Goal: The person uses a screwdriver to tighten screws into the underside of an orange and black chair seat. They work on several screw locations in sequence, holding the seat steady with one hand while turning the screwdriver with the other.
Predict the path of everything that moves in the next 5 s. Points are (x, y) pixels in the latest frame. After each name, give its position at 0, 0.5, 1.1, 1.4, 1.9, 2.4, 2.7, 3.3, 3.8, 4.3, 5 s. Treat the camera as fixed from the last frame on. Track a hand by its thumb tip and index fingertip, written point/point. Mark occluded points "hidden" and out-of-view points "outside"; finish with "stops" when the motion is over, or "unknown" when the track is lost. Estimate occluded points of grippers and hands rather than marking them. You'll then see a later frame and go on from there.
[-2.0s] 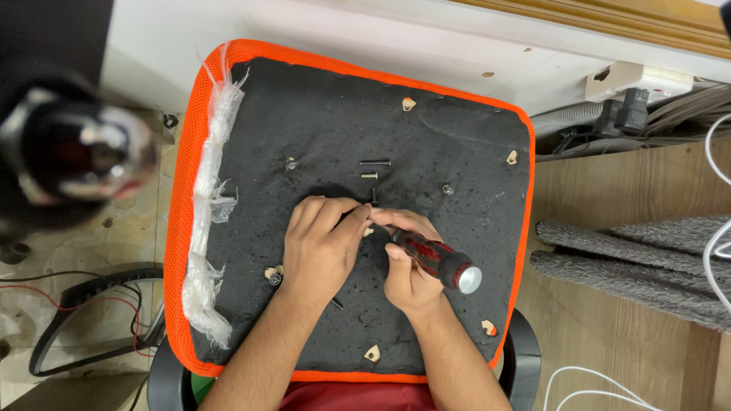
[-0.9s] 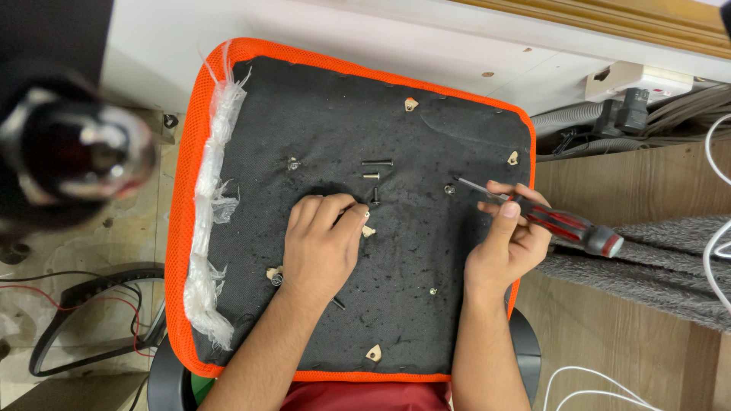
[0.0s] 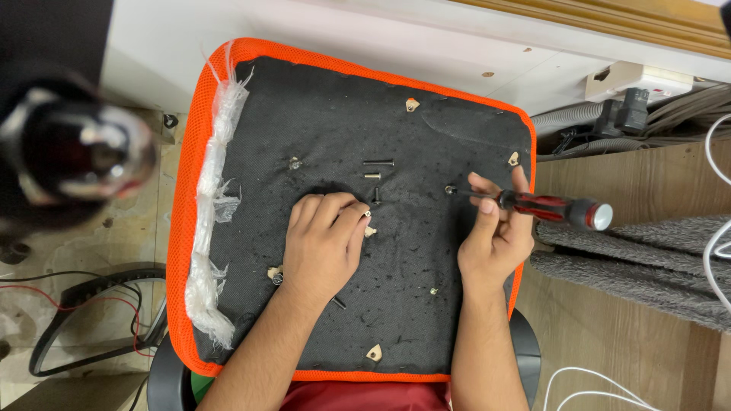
red and black screwdriver: (541, 207) (534, 195) (530, 201) (530, 209) (546, 199) (548, 206) (553, 198) (471, 169) (319, 189) (335, 158) (334, 154)
right hand: (490, 198)/(514, 172) (471, 186)/(473, 180) (463, 185)/(459, 184) (466, 187)/(462, 181) (474, 189)/(469, 186) (472, 188)/(465, 179) (476, 194)/(470, 179) (438, 214)/(430, 219) (382, 237)/(384, 224) (446, 192)/(459, 183) (444, 191)/(459, 173)

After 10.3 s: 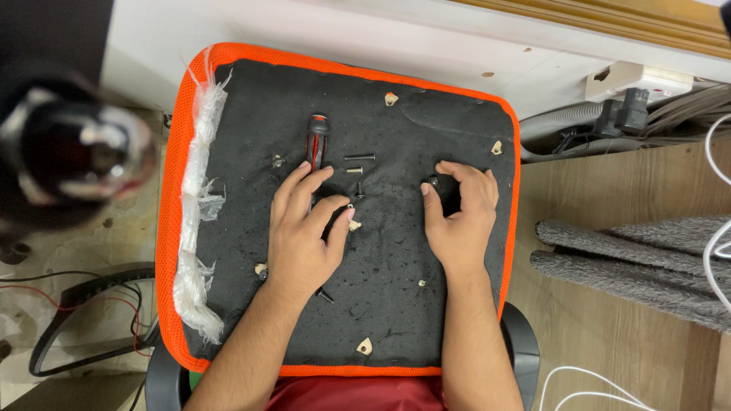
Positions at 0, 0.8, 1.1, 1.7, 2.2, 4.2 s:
right hand: (429, 186)/(442, 169) (424, 188)/(441, 167) (419, 194)/(428, 173) (418, 191)/(436, 165) (425, 193)/(430, 163) (433, 207)/(434, 163)

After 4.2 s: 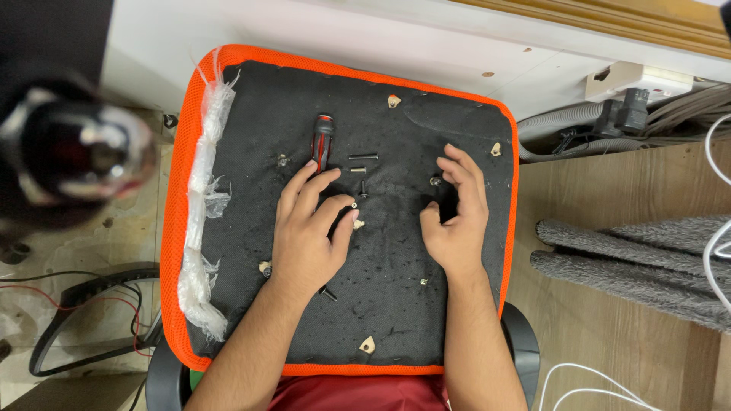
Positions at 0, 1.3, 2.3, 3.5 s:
left hand: (355, 214)/(349, 204) (355, 213)/(349, 204) (352, 209)/(348, 204) (341, 210)/(345, 202)
right hand: (436, 206)/(438, 162) (433, 188)/(445, 162) (429, 190)/(436, 169) (360, 229)/(354, 206)

